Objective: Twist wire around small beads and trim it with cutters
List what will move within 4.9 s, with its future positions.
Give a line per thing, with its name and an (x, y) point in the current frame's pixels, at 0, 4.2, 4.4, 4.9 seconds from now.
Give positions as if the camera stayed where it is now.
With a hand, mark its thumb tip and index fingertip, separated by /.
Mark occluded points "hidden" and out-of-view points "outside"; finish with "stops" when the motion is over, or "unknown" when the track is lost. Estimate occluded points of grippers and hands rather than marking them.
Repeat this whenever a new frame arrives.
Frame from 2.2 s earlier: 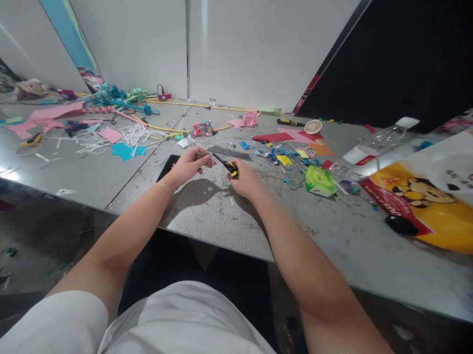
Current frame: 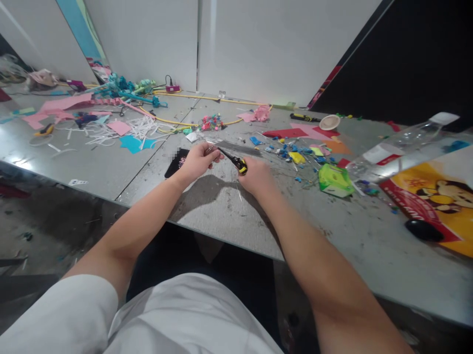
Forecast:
black and yellow cutting pliers: (240, 164) (246, 174) stops
thin wire with small beads: (216, 148) (215, 158) (234, 161) (240, 168)
left hand: (219, 152)/(217, 155) (226, 162)/(220, 151) (242, 161)/(232, 150) (243, 166)/(228, 161)
right hand: (240, 173)/(238, 166) (212, 167)/(211, 175) (246, 160)/(248, 167) (235, 167)/(241, 170)

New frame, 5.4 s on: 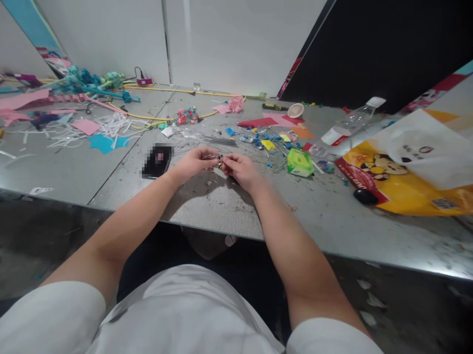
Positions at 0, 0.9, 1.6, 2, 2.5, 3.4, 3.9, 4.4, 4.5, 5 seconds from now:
thin wire with small beads: (220, 159) (217, 159) (216, 161) (214, 165) stops
left hand: (221, 163)/(216, 156) (217, 161)/(212, 154) (221, 163)/(212, 156) (216, 167)/(213, 162) (217, 167)/(211, 163) stops
right hand: (214, 156)/(222, 162) (212, 155)/(226, 158) (218, 161)/(215, 165) (216, 166)/(213, 169) (215, 167)/(213, 166) (212, 170)/(216, 168) (212, 168)/(218, 165) (210, 164)/(219, 161) (208, 165)/(219, 162) (204, 163)/(215, 164)

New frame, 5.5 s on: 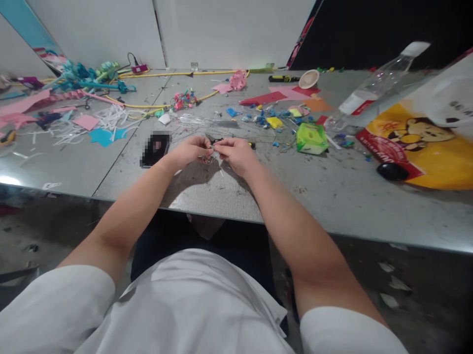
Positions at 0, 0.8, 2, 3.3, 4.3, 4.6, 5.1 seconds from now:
right hand: (204, 146)/(214, 147) (202, 148)/(213, 149) (211, 149)/(215, 154) (215, 147)/(216, 152) (216, 151)/(217, 154) (215, 150)/(216, 154) (214, 148)/(215, 151)

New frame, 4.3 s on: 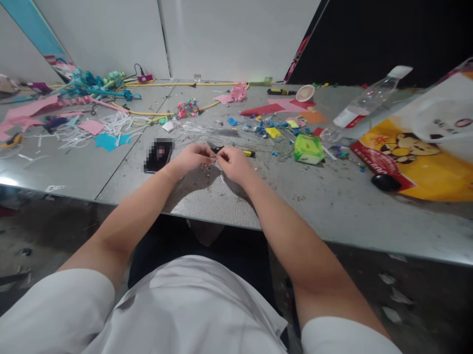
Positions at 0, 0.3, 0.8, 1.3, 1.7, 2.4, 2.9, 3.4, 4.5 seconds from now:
right hand: (217, 158)/(218, 161) (216, 157)/(218, 161) (216, 155)/(217, 158) (216, 155)/(219, 159) (216, 155)/(218, 158) (216, 157)/(217, 159) (210, 152)/(219, 158) (207, 146)/(216, 158) (215, 154)/(217, 157)

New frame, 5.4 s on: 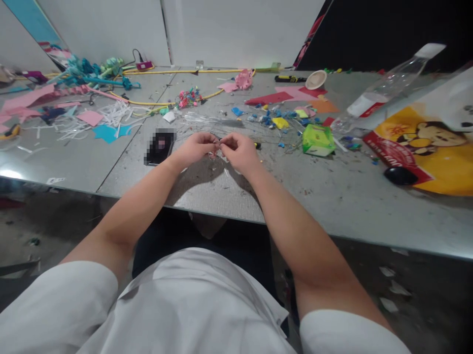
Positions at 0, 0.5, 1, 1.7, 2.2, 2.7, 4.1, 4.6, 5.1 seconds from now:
black and yellow cutting pliers: (255, 145) (255, 145) (255, 145) (255, 145) (255, 145) (255, 145) (231, 144) (232, 147) (239, 140)
thin wire with small beads: (217, 147) (217, 147) (220, 147) (219, 151) (221, 153) (219, 148) (215, 149) (211, 140) (203, 129)
left hand: (220, 150)/(217, 148) (221, 147)/(217, 148) (223, 150)/(217, 151) (221, 156)/(216, 157) (220, 155)/(215, 157) (225, 150)/(217, 152) (216, 146)/(214, 148) (212, 137)/(210, 139) (207, 128)/(205, 125)
right hand: (215, 147)/(220, 146) (218, 147)/(218, 149) (221, 148)/(215, 151) (217, 153)/(216, 156) (220, 152)/(224, 153) (220, 146)/(222, 148) (224, 149)/(231, 142) (235, 161)/(239, 148) (238, 157)/(241, 147)

